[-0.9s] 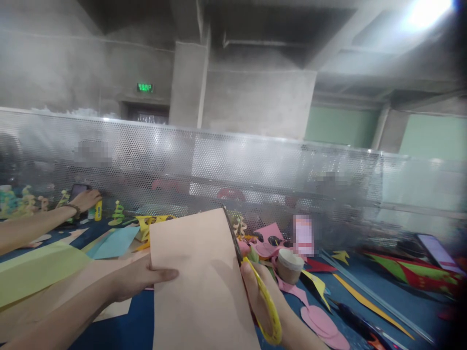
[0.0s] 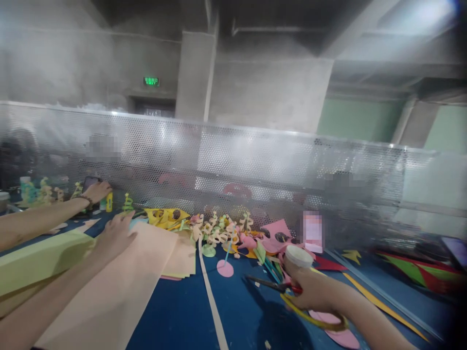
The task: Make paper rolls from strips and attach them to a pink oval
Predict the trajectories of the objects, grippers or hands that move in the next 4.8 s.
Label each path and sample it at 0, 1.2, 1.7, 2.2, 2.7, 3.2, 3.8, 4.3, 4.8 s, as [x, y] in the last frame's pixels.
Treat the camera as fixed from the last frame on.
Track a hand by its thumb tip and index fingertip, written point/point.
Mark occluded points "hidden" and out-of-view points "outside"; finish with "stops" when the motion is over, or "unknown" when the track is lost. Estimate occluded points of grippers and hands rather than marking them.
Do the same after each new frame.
narrow peach paper strip: [211, 297] hidden [218, 279] [216, 297] [218, 294] [210, 305] [208, 297] [214, 275] [214, 281]

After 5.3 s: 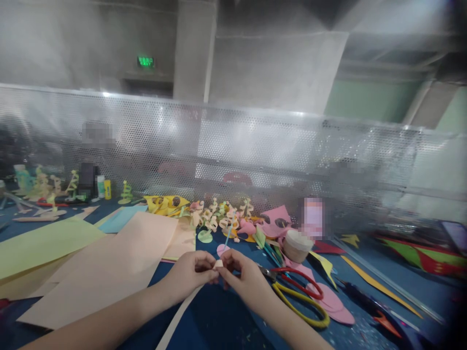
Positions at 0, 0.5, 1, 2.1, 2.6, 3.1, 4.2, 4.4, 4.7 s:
narrow peach paper strip: [204, 282] [214, 280] [216, 284] [213, 292] [213, 280] stops
left hand: [222, 275]/[219, 273] [217, 280]/[216, 288] [219, 282]/[219, 283] [216, 292]/[211, 292] [217, 277]/[214, 283] [217, 279]/[216, 284] [211, 278]/[216, 283] [215, 283]/[218, 281] [217, 280]/[218, 285]
right hand: [218, 266]/[221, 269] [216, 270]/[218, 281] [216, 277]/[222, 284] [217, 283]/[217, 289] [215, 270]/[217, 283] [215, 269]/[219, 279] [214, 272]/[218, 277] [215, 272]/[219, 279] [216, 267]/[218, 278]

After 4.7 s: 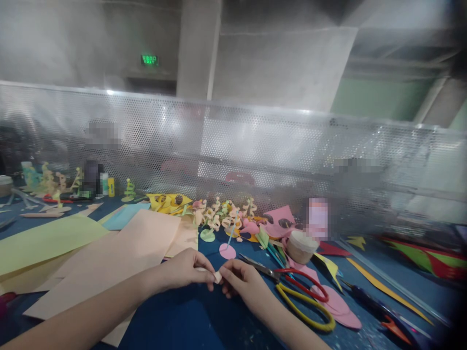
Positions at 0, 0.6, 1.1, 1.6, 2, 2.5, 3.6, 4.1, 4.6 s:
narrow peach paper strip: [216, 277] [218, 278] [219, 279] [219, 276] [221, 269] [219, 271] [208, 283] stops

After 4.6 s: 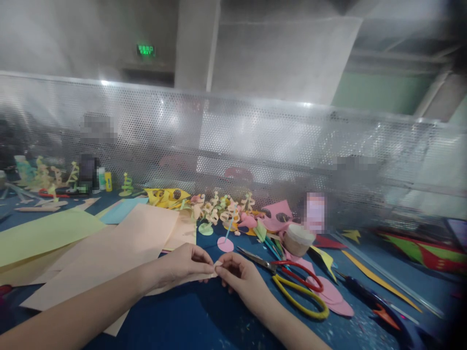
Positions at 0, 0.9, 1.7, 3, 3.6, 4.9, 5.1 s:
scissors with red and yellow handles: [282, 274] [282, 274] [282, 274] [281, 271] [287, 290] [266, 307] [272, 297]
narrow peach paper strip: [205, 276] [214, 268] [214, 267] [213, 266] [212, 263] [218, 270] [217, 268]
right hand: [214, 267]/[217, 269] [215, 264]/[221, 274] [215, 265]/[220, 272] [281, 271]/[270, 262] [277, 305]/[277, 298] [252, 322]/[276, 332] [260, 310]/[281, 316]

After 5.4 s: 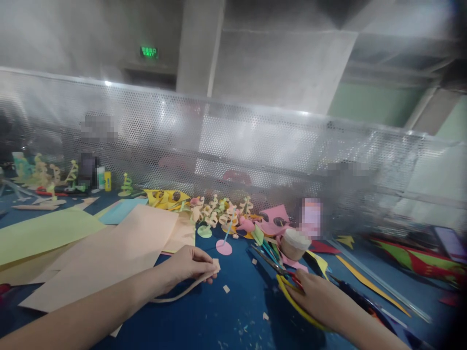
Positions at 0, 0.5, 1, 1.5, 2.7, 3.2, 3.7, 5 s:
narrow peach paper strip: [204, 277] [202, 280] [199, 284] [198, 280] [203, 280] [206, 288] [203, 292] [234, 289]
right hand: [283, 282]/[291, 288] [216, 265]/[215, 265] [217, 273]/[216, 273] [221, 273]/[215, 273] [218, 269]/[222, 278] [219, 268]/[224, 278] [221, 267]/[221, 277] [222, 264]/[224, 268]

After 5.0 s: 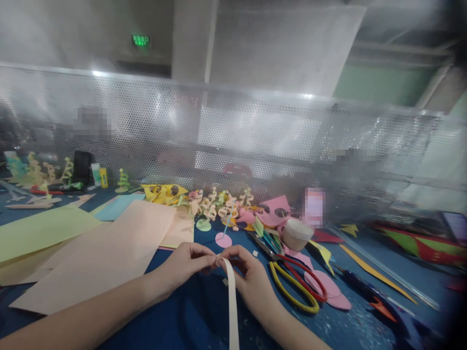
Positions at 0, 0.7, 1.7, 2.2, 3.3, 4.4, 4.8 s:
narrow peach paper strip: [231, 284] [234, 285] [243, 285] [237, 279] [219, 257] [216, 269] [216, 269]
left hand: [218, 260]/[222, 267] [217, 264]/[219, 270] [218, 266]/[216, 276] [214, 266]/[214, 276] [217, 263]/[218, 270] [218, 262]/[215, 264] [217, 264]/[215, 266]

